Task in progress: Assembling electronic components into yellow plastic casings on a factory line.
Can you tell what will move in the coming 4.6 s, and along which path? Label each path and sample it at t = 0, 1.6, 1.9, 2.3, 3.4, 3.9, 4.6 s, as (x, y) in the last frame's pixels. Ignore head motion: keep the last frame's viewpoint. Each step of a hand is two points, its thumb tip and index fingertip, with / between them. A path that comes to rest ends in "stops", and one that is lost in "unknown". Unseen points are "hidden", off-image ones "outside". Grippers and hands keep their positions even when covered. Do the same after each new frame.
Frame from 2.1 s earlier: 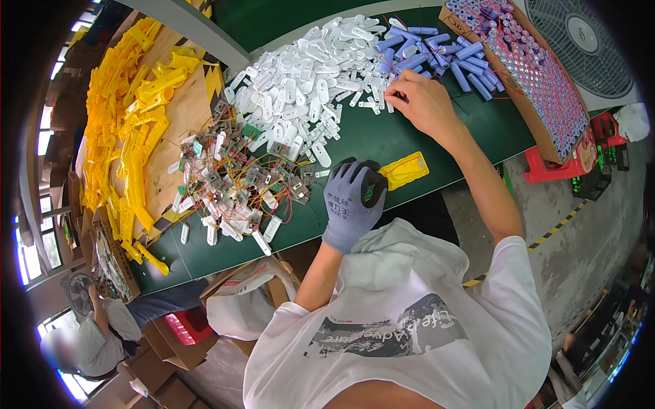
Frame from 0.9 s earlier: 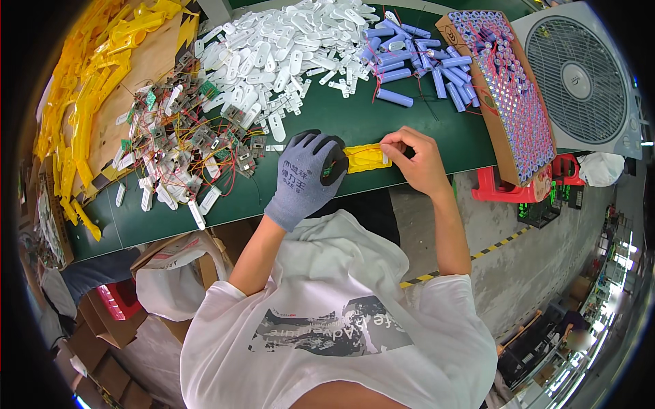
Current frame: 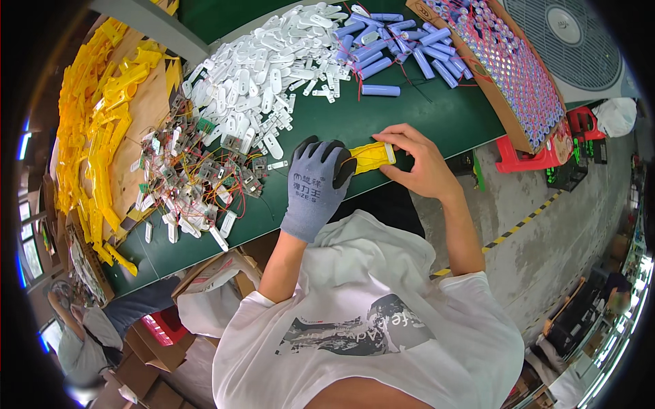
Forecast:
yellow plastic casing: (351, 162) (350, 165) (348, 162) (348, 160) (331, 154) (285, 184) (297, 178)
small white plastic clip: (390, 153) (392, 156) (387, 153) hidden hidden (309, 226) (312, 222)
purple battery with wires: (381, 91) (381, 91) (378, 90) (365, 156) (356, 163) (297, 205) hidden
green circuit board: hidden hidden hidden hidden (322, 146) (279, 170) (289, 161)
left hand: (350, 166)/(344, 156) (340, 179)/(339, 169) (338, 176)/(336, 167) (337, 176)/(336, 165) (355, 213)/(327, 184) (285, 178)/(260, 154) (288, 162)/(286, 147)
right hand: (385, 161)/(379, 138) (395, 152)/(390, 128) (383, 99)/(380, 86) (372, 165)/(370, 150) (352, 183)/(363, 152) (306, 115)/(309, 103) (279, 76)/(285, 52)

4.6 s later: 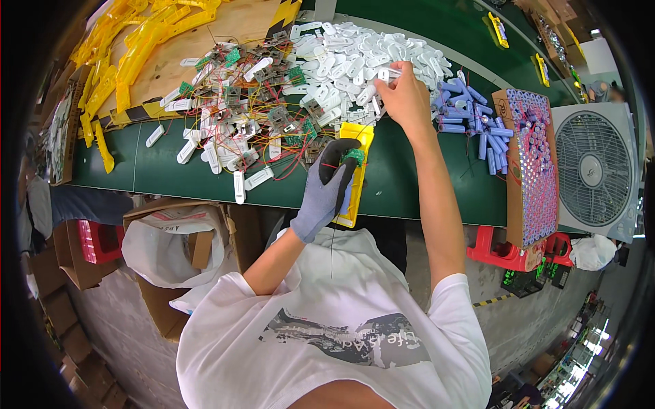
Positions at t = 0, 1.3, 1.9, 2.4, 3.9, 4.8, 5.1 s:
yellow plastic casing: (352, 176) (366, 177) (364, 175) (366, 172) (362, 173) (354, 183) (351, 186)
small white plastic clip: (343, 221) hidden hidden hidden (369, 219) (374, 233) (376, 237)
green circuit board: (354, 157) (370, 167) (367, 164) (370, 161) (361, 156) (351, 171) (345, 170)
white oval plastic cover: (389, 74) (385, 169) (379, 167) (380, 161) (375, 160) hidden hidden
left hand: (354, 158)/(357, 145) (369, 171)/(371, 154) (364, 173)/(368, 154) (368, 170)/(370, 151) (367, 159)/(360, 132) (329, 182)/(356, 151) (325, 171)/(351, 150)
right hand: (378, 83)/(393, 68) (377, 182)/(382, 154) (377, 181)/(385, 152) (381, 174)/(384, 150) (381, 180)/(379, 150) (377, 210)/(369, 180) (370, 208)/(362, 180)

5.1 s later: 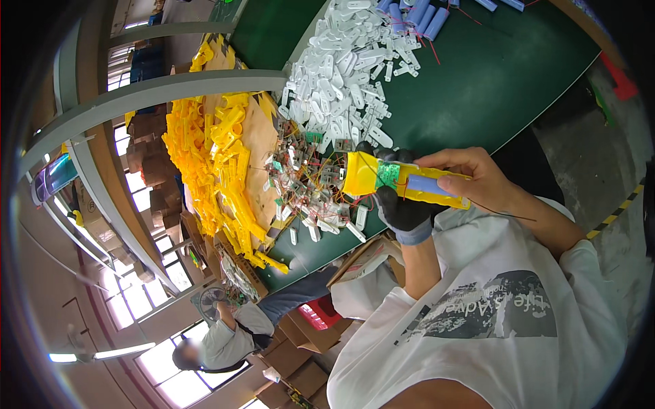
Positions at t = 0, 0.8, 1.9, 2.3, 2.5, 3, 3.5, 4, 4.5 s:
yellow plastic casing: (404, 181) (410, 159) (414, 152) (412, 152) (416, 150) (413, 150) (414, 151) (434, 153) (440, 150)
small white plastic clip: (466, 202) (465, 192) (468, 190) (466, 190) (465, 189) (463, 190) (465, 190) (466, 200) (448, 202)
purple battery with wires: (431, 186) (431, 169) (435, 162) (434, 162) (437, 162) (434, 162) (436, 165) (451, 176) (445, 173)
green circuit board: (388, 175) (393, 149) (399, 138) (398, 140) (402, 139) (399, 140) (402, 142) (426, 142) (438, 130)
white oval plastic cover: hidden (408, 142) (415, 131) (412, 132) (414, 130) (412, 131) (413, 133) (440, 134) (450, 127)
left hand: (369, 195)/(381, 154) (381, 159)/(389, 152) (383, 154)/(396, 152) (385, 153)/(396, 155) (402, 158)/(400, 158) (399, 156)/(399, 153) (388, 157)/(397, 158) (414, 157)/(415, 141) (420, 138)/(430, 131)
right hand: (437, 183)/(415, 163) (443, 171)/(424, 145) (447, 165)/(427, 136) (446, 165)/(427, 137) (448, 165)/(430, 134) (445, 164)/(428, 136) (448, 167)/(430, 137) (448, 156)/(436, 132) (427, 132)/(434, 112)

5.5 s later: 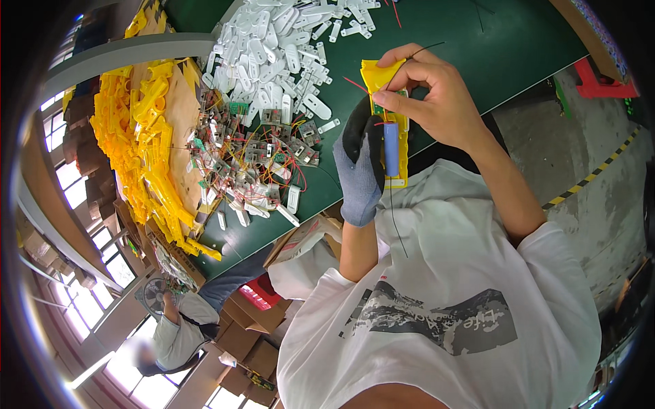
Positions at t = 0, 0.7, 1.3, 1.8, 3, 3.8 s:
yellow plastic casing: (388, 123) (390, 125) (390, 123) (369, 108) (322, 114) hidden
small white plastic clip: (395, 183) (397, 184) (396, 183) (412, 155) (401, 136) outside
purple battery with wires: (391, 149) (393, 150) (393, 149) (392, 131) (362, 123) outside
green circuit board: (383, 104) (384, 106) (384, 99) (359, 96) (303, 105) hidden
white oval plastic cover: hidden hidden hidden (373, 88) (317, 89) hidden
left hand: (377, 122)/(375, 100) (376, 121)/(372, 99) (368, 109)/(372, 105) (349, 115)/(346, 106) (287, 136)/(298, 79) (369, 121)/(364, 92)
right hand: (384, 99)/(394, 96) (382, 100)/(399, 96) (387, 98)/(378, 81) (390, 103)/(371, 82) (383, 165)/(368, 98) unknown

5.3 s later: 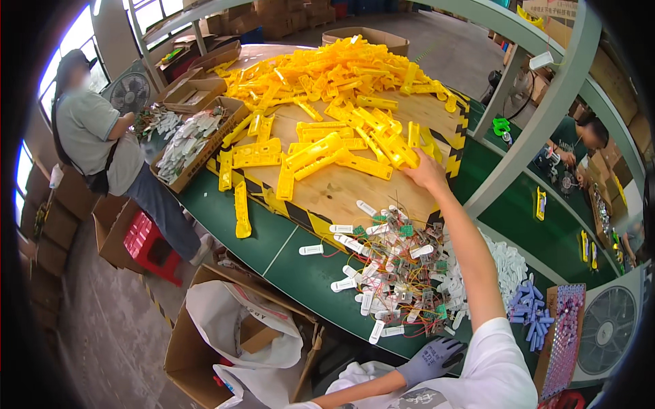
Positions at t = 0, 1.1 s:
yellow plastic casing: (401, 151) (424, 338)
left hand: (454, 363)/(460, 347) (431, 360)/(434, 339)
right hand: (403, 172)/(414, 150) (455, 342)/(442, 358)

